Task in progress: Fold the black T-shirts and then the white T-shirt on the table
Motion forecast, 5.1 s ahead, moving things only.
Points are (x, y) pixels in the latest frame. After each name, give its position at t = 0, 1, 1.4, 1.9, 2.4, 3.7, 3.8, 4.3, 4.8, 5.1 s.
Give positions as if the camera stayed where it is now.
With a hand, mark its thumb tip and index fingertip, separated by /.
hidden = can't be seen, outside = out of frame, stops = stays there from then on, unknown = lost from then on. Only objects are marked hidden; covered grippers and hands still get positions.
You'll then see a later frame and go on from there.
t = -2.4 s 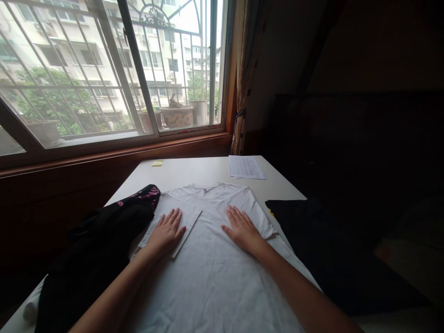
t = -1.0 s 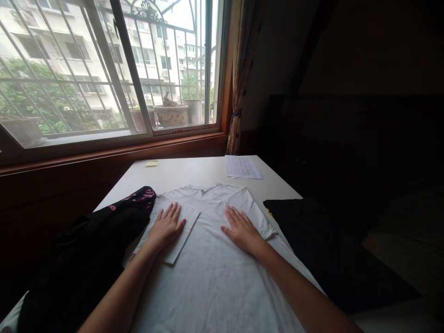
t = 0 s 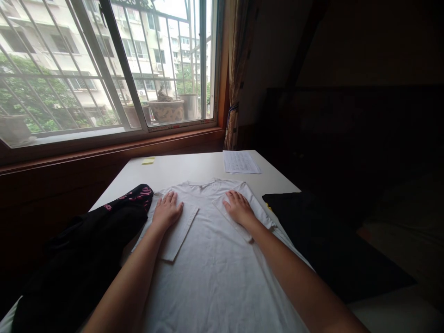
left hand: (182, 203)/(177, 194) (183, 194)/(178, 186) stops
right hand: (225, 202)/(227, 193) (223, 194)/(228, 186) (223, 193)/(227, 186) (223, 194)/(227, 186) (224, 194)/(228, 186) (223, 199)/(226, 189) (223, 202)/(226, 191) (228, 217)/(228, 203) stops

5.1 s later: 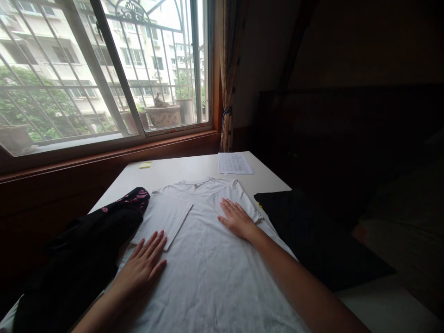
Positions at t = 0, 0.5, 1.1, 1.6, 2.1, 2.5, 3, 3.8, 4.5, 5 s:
left hand: (164, 261)/(168, 238) (163, 262)/(166, 239) (161, 262)/(164, 240) (161, 262)/(164, 240) (160, 261)/(164, 241) (160, 262)/(164, 241) (161, 260)/(165, 240) (165, 253)/(167, 235) (127, 311)/(135, 282) unknown
right hand: (219, 217)/(220, 203) (223, 226)/(223, 210) (246, 252)/(239, 234) (316, 292)/(325, 298) unknown

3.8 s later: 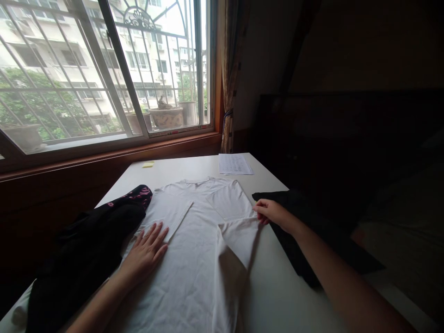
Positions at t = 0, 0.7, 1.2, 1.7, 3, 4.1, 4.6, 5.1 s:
white T-shirt: (198, 248) (196, 247) (195, 249) (202, 249) (204, 245) (218, 248) (212, 271) (214, 271)
left hand: (165, 246)/(168, 229) (130, 297)/(138, 271) unknown
right hand: (249, 209)/(250, 212) (221, 273)/(212, 239) (244, 272)/(233, 268) (247, 270)/(238, 261) outside/(238, 324) (303, 258)/(301, 256) (316, 257)/(321, 260) unknown

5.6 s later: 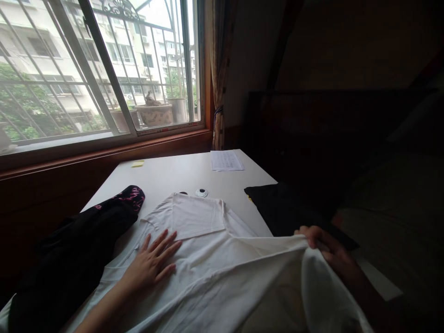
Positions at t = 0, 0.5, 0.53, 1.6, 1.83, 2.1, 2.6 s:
white T-shirt: (212, 265) (210, 264) (211, 265) (211, 266) (210, 263) (205, 258) hidden
left hand: (173, 266)/(182, 243) (163, 289)/(169, 263) (163, 290)/(168, 264) (161, 202)/(158, 199) (157, 201)/(155, 202) (153, 199)/(152, 197) (210, 247)/(219, 233)
right hand: (312, 249)/(314, 250) (291, 212)/(284, 209) (291, 212)/(285, 209) (312, 247)/(316, 249) (306, 241)/(310, 243) (291, 233)/(295, 234) unknown

